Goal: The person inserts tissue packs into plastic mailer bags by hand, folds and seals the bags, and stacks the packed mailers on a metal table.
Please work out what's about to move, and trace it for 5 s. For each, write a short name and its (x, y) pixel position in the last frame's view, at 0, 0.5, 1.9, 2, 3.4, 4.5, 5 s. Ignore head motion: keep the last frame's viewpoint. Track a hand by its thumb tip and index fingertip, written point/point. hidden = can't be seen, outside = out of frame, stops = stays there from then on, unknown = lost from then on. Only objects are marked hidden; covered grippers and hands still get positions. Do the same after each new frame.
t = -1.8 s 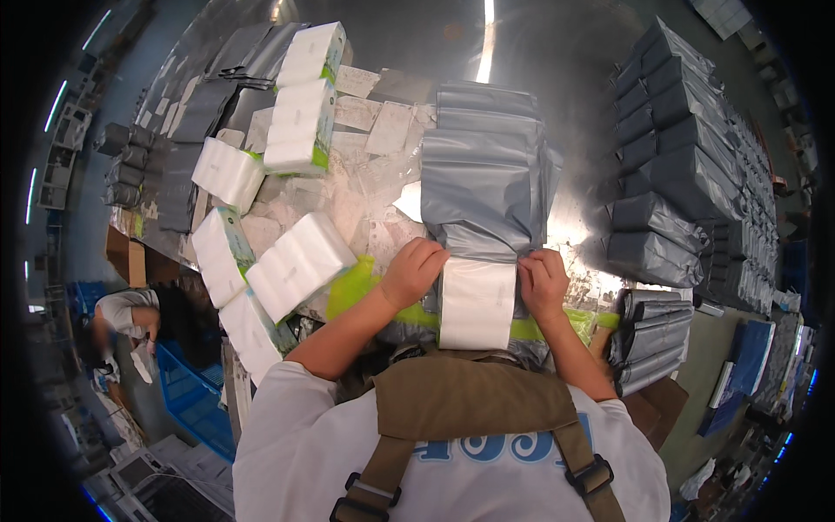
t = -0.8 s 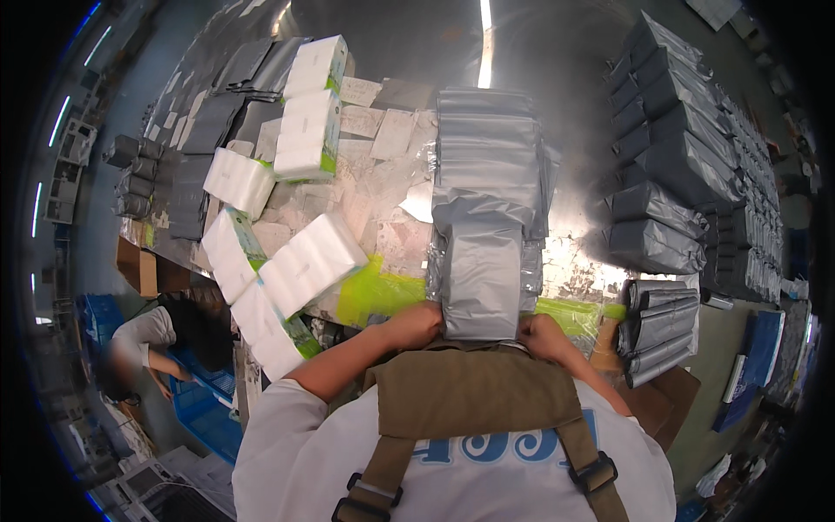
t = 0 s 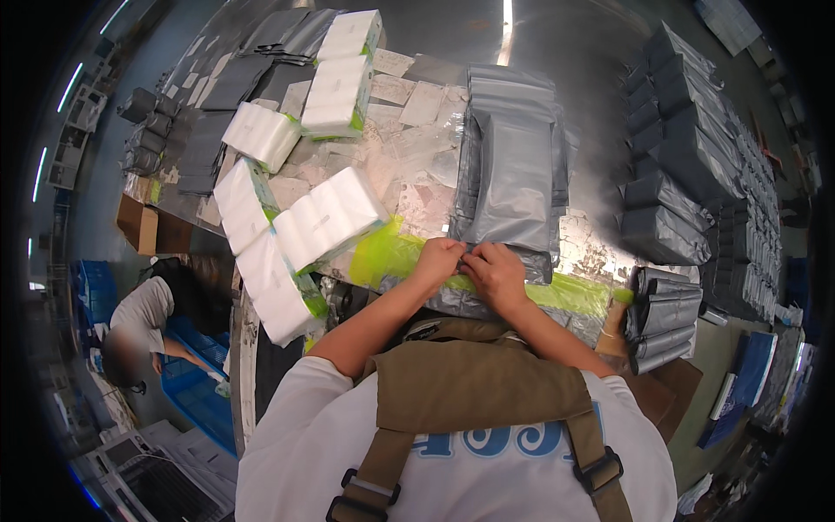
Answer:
gray plastic mailer bag: (513, 189) (509, 187) (614, 160) (627, 158) (694, 196) stops
white tissue pack with green sides: (329, 218) (329, 218) (329, 218) (329, 218) (617, 225) (525, 250) (525, 250)
gray plastic mailer bag: hidden hidden (511, 135) (511, 135) (511, 135) (520, 167) (517, 155)
left hand: (467, 242)/(467, 256) (453, 258)/(450, 263) (557, 200)/(563, 161) (551, 195)/(553, 157) (505, 251)/(513, 222) (482, 204)/(485, 198) (474, 218)/(479, 200)
right hand: (471, 270)/(470, 258) (602, 382)/(607, 369) (658, 208)/(662, 172) (672, 214)/(685, 170) (611, 256)/(633, 238) (556, 224)/(559, 222) (544, 235)/(550, 229)

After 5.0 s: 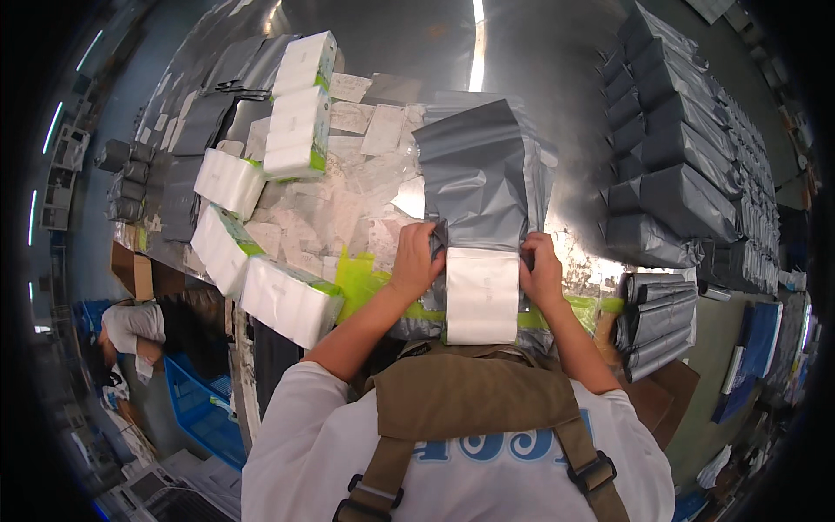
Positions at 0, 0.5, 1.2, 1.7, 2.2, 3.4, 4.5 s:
white tissue pack with green sides: (483, 295) (483, 295) (503, 304) (484, 315) (488, 294) hidden hidden
gray plastic mailer bag: (480, 180) (487, 228) (524, 218) (490, 238) (499, 228) (473, 202) (476, 208)
left hand: (444, 248)/(446, 231) (439, 329)/(438, 327) (468, 261)/(471, 256) (439, 301)/(438, 294) (447, 287)/(445, 287) (435, 264)/(426, 261) (421, 260)/(425, 262)
right hand: (520, 255)/(526, 249) (526, 330)/(528, 328) (538, 283)/(545, 282) (527, 307)/(534, 295) (523, 308)/(526, 306) (464, 287)/(459, 265) (447, 306)/(443, 300)

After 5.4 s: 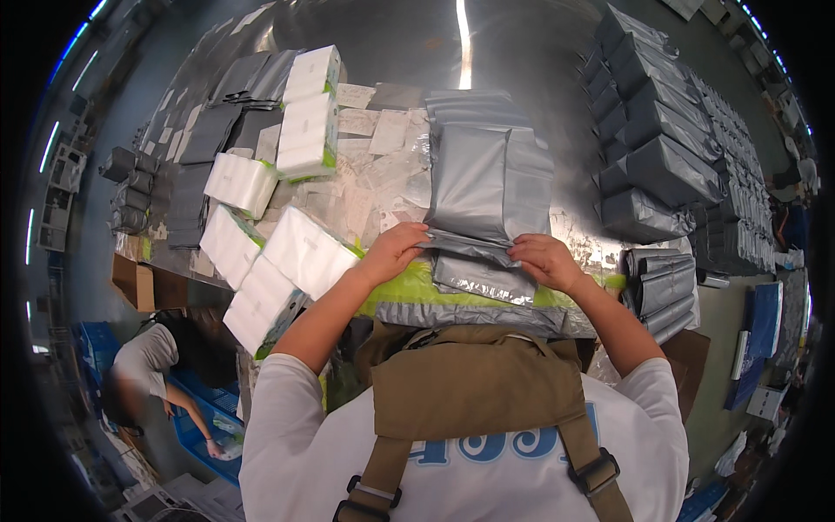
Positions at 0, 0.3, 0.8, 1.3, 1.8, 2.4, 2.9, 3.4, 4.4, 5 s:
gray plastic mailer bag: (471, 192) (468, 190) (486, 173) outside (656, 30) stops
white tissue pack with green sides: (308, 137) (308, 137) (308, 137) (308, 137) (308, 133) (551, 153) (529, 273) (514, 281) (494, 293) (497, 285)
gray plastic mailer bag: hidden hidden hidden (481, 193) (481, 193) (481, 193) (492, 186) (494, 189) (491, 189) (497, 185)
left hand: (421, 253)/(430, 242) (429, 204)/(431, 216) (461, 166)/(460, 141) (502, 210)/(498, 180) (332, 151)/(286, 133) (470, 223)/(476, 197) (465, 246)/(472, 235) (465, 234)/(465, 232) (461, 228)/(463, 226) (464, 222)/(464, 218)
right hand: (524, 267)/(516, 261) (515, 213)/(515, 228) (525, 173)/(520, 168) (670, 24)/outside (666, 21)/outside (570, 171)/(588, 148) (549, 287)/(558, 263) (533, 298)/(541, 273) (513, 302)/(523, 280) (516, 300)/(526, 275)

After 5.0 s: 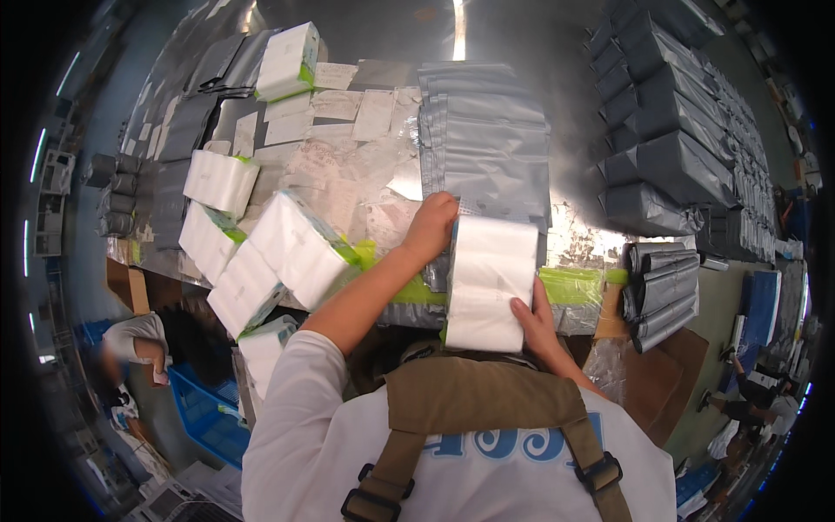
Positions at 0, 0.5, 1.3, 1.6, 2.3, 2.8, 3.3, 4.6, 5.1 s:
gray plastic mailer bag: (493, 176) (496, 175) (488, 173) (489, 239) (491, 190) (481, 197) (481, 209) (509, 153) (670, 25)
left hand: (457, 215)/(457, 212) (458, 214)/(458, 211) (442, 251)/(440, 248) (441, 304)/(440, 300) (443, 250)/(439, 267) (438, 250)/(434, 267) (424, 266)/(424, 277) (479, 197)/(477, 158) (354, 254)/(306, 221)
right hand: (511, 301)/(522, 273) (538, 225)/(539, 222) (521, 250)/(525, 248) (524, 305)/(525, 303) (451, 279)/(448, 271) (449, 277)/(452, 270) (585, 375)/(585, 366) (552, 191)/(565, 149) (729, 68)/(719, 35)

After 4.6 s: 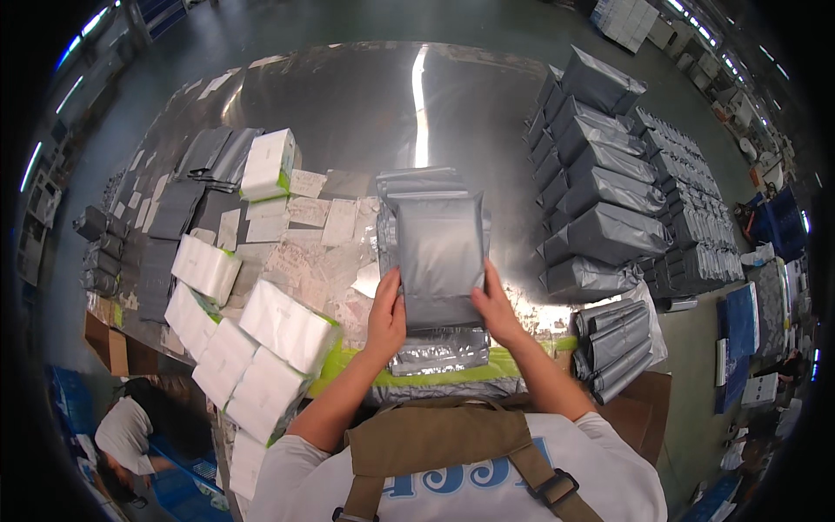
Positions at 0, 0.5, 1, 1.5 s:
gray plastic mailer bag: (440, 261) (594, 99) (613, 113) (613, 113)
white tissue pack with green sides: (288, 326) (277, 340) (333, 270) (442, 260)
left hand: (421, 298)/(417, 266) (320, 351)/(278, 320) (368, 304)/(338, 278) (398, 336)/(398, 310)
right hand: (482, 286)/(495, 247) (652, 120)/(640, 90) (372, 244)/(375, 240) (479, 276)/(480, 260)

